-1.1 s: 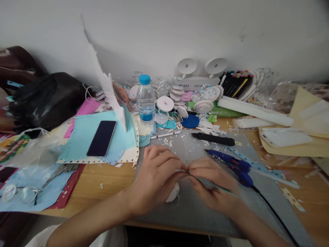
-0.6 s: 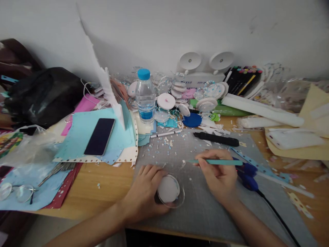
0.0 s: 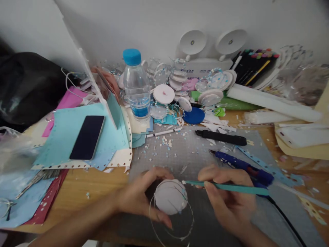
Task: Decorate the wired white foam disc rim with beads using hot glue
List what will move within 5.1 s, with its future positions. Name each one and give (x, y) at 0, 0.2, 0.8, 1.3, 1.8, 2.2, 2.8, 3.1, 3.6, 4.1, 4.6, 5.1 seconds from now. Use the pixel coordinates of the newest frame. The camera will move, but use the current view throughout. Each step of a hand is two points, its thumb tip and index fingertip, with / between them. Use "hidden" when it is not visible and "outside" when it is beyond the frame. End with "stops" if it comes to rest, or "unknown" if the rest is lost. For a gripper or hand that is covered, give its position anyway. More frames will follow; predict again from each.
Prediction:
white foam disc with wire loops: (171, 197) (170, 199) (170, 200) (170, 199) (169, 199) (169, 200) (169, 200) (169, 200) (169, 200) (171, 193) (163, 184) (126, 145)
teal tweezers: (227, 187) (227, 191) (223, 195) (221, 195) (223, 191) (206, 174) (203, 173) (205, 174) (203, 172) (207, 171) (216, 166) (201, 174)
left hand: (170, 232)/(171, 180) (169, 236)/(169, 182) (170, 240)/(170, 183) (168, 241)/(169, 182) (164, 245)/(167, 181) (165, 245)/(168, 181) outside/(168, 181) (164, 246)/(167, 181) (163, 245)/(168, 181) (168, 232)/(172, 174) (160, 207)/(166, 165) (113, 148)/(138, 139)
right hand: (208, 183)/(217, 183) (207, 185)/(215, 188) (201, 190)/(206, 195) (200, 191)/(205, 196) (202, 188)/(208, 189) (193, 175)/(197, 175) (192, 174)/(196, 174) (192, 176)/(197, 177) (191, 173)/(195, 174) (196, 171)/(199, 173) (205, 163)/(206, 162) (186, 168)/(190, 169)

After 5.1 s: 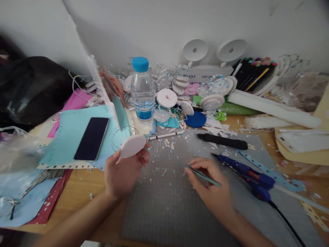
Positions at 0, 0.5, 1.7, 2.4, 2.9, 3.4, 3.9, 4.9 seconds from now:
white foam disc with wire loops: (133, 146) (161, 175) (172, 199) stops
teal tweezers: (204, 176) (195, 174) (200, 170) (195, 182) (194, 179) (195, 179) (199, 172) (158, 180)
left hand: (120, 149)/(144, 140) (163, 198)/(160, 158) (167, 205)/(175, 178) (164, 175)/(166, 176) (164, 176)/(166, 178) (165, 178)/(167, 179) (164, 175)/(166, 181) (160, 183)/(154, 196)
right hand: (189, 170)/(193, 171) (184, 168)/(185, 173) (189, 167)/(196, 171) (186, 183)/(191, 185) (188, 179)/(197, 180) (187, 178)/(196, 180) (193, 170)/(202, 172) (160, 211)/(156, 212)

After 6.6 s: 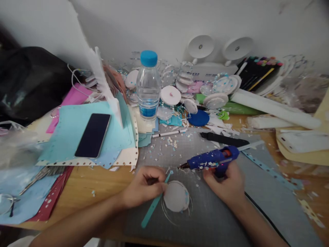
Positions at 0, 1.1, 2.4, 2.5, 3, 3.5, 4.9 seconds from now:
teal tweezers: (157, 199) (156, 200) (158, 197) (159, 198) (160, 196) (203, 199) (215, 173)
blue hot glue gun: (213, 160) (211, 162) (263, 174) stops
left hand: (168, 187)/(154, 193) (169, 187)/(153, 192) (165, 181)/(164, 192) (166, 180)/(165, 192) (162, 175)/(156, 186) (169, 176)/(177, 173) (173, 186)/(171, 181)
right hand: (206, 168)/(214, 167) (206, 169)/(214, 172) (262, 218)/(267, 209) (256, 218)/(252, 206) (166, 198)/(158, 189) (200, 184)/(187, 183) (205, 176)/(203, 176)

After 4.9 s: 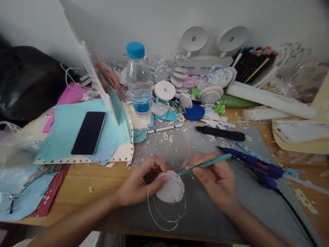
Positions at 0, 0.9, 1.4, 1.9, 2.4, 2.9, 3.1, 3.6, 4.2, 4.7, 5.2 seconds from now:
teal tweezers: (205, 164) (209, 169) (205, 165) (205, 167) (211, 166) (203, 173) (204, 172) (217, 155) (212, 156) (191, 168) (191, 173)
left hand: (166, 179)/(164, 174) (165, 179)/(164, 175) (165, 179)/(164, 174) (165, 179)/(164, 175) (164, 177)/(164, 173) (164, 175)/(163, 172) (163, 175)/(164, 173) (163, 173)/(167, 168) (164, 179)/(181, 171) (164, 173)/(165, 165) (160, 168)/(166, 169)
right hand: (196, 167)/(194, 167) (195, 173)/(195, 171) (194, 169)/(193, 166) (192, 171)/(192, 166) (197, 169)/(197, 165) (189, 176)/(188, 170) (190, 175)/(189, 169) (208, 158)/(212, 153) (200, 156)/(205, 153) (185, 173)/(189, 168) (183, 177)/(183, 175)

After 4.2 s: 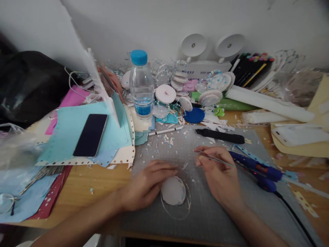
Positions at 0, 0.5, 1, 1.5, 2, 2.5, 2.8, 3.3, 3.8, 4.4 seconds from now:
teal tweezers: (213, 158) (192, 170) (192, 175) (191, 182) (204, 168) (195, 158) (188, 159) (199, 165) (194, 173) (194, 172)
left hand: (165, 181)/(182, 173) (165, 174)/(166, 167) (161, 170)/(167, 171) (159, 171)/(164, 172) (154, 171)/(160, 177) (150, 162)/(151, 172) (149, 163)/(154, 171) (156, 165)/(162, 164) (161, 171)/(165, 171) (162, 171)/(164, 173)
right hand: (201, 158)/(206, 155) (186, 175)/(190, 170) (184, 179)/(185, 177) (188, 183)/(182, 183) (196, 169)/(198, 166) (188, 159)/(192, 157) (183, 158)/(185, 160) (195, 166)/(206, 170) (191, 176)/(200, 177) (191, 174)/(201, 174)

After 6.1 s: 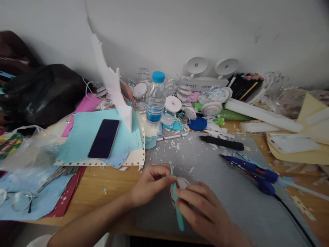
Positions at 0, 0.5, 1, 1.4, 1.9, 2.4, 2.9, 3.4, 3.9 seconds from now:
teal tweezers: (176, 197) (162, 192) (162, 188) stops
blue hot glue gun: (253, 170) (253, 170) (232, 159) (216, 151) (211, 157) (208, 157) stops
left hand: (176, 177)/(175, 189) (173, 176)/(165, 189) (172, 175)/(166, 186) (173, 175)/(164, 185) stops

